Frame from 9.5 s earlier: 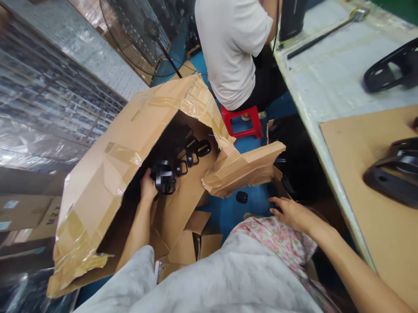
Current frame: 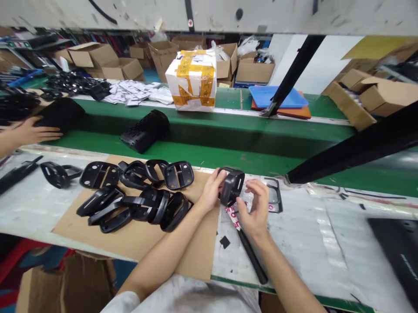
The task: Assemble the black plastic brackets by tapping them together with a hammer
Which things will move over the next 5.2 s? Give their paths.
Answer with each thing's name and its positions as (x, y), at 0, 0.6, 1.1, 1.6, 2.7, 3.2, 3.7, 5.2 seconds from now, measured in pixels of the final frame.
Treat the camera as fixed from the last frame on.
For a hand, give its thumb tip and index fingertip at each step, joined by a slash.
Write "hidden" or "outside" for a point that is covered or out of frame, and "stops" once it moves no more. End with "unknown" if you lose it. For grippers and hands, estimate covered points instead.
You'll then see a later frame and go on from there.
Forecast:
hammer with white wrapped head: (244, 239) (244, 239) (244, 239) (244, 239) (244, 239) (240, 216) (245, 244) (261, 238)
black plastic bracket: hidden (243, 194) (245, 195) (267, 192) (233, 222) (216, 216) (226, 207) (229, 204)
right hand: (240, 197)/(245, 181) (249, 207)/(250, 170) (256, 202)/(250, 168) (282, 197)/(274, 170) (236, 257)/(244, 213) (242, 232)/(240, 222) (249, 268)/(243, 253) (258, 261)/(253, 248)

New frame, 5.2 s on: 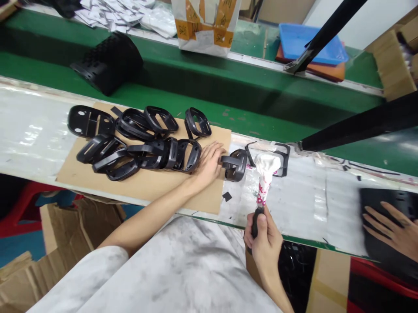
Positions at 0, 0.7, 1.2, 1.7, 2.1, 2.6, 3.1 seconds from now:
hammer with white wrapped head: (262, 196) (247, 197) (253, 200) (252, 196) (251, 193) (267, 170) (266, 158)
black plastic bracket: (234, 165) (233, 165) (234, 166) (234, 163) (235, 164) (241, 172) (245, 161)
left hand: (215, 166)/(225, 153) (216, 164)/(225, 154) (215, 165)/(225, 155) (215, 165)/(225, 153) (217, 163)/(226, 155) (243, 172)/(244, 168) (229, 214)/(230, 183)
right hand: (258, 212)/(252, 203) (244, 216)/(247, 200) (249, 217)/(249, 205) unknown

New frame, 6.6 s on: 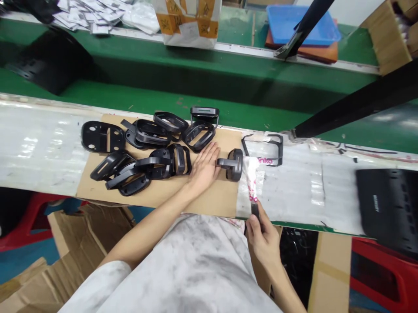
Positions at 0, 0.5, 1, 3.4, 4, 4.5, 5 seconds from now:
hammer with white wrapped head: (253, 195) (263, 194) (240, 198) hidden (236, 172) (258, 191) (258, 191)
black plastic bracket: (232, 164) (232, 164) (232, 164) (44, 143) stops
black plastic bracket: (204, 116) (204, 116) (204, 116) (204, 116) (204, 116) (206, 114) (220, 185)
left hand: (215, 165)/(222, 148) (215, 165)/(221, 147) (215, 165)/(221, 147) (6, 143)/(0, 141) (160, 101)/(157, 98) (195, 103)/(201, 96) (214, 181)/(218, 170)
right hand: (250, 217)/(252, 201) (254, 215)/(257, 200) (241, 213)/(241, 200) unknown

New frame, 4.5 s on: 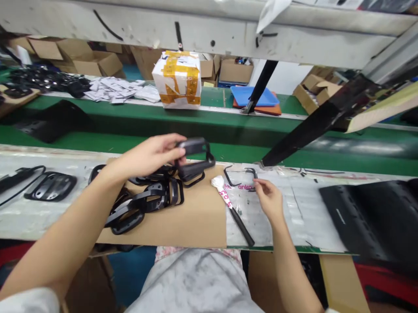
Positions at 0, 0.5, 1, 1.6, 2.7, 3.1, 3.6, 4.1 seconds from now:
black plastic bracket: (195, 155) (212, 214) (215, 209) (215, 210) (211, 217) (209, 210) (213, 211) (214, 210)
black U-shaped trim strip: (252, 178) (254, 177) (253, 203) (217, 202) (211, 199) hidden hidden hidden
left hand: (186, 152)/(190, 146) (204, 208)/(207, 198) (210, 196)/(212, 199) (206, 203)/(209, 200) (204, 202)/(214, 204) (205, 207)/(205, 205) (207, 202)/(208, 201) (208, 201)/(209, 199)
right hand: (254, 182)/(250, 181) (256, 168)/(254, 166) (258, 184)/(258, 185) (224, 194)/(220, 192) (216, 197)/(217, 200) (220, 207)/(220, 186) (208, 221)/(214, 188) (207, 221)/(216, 190)

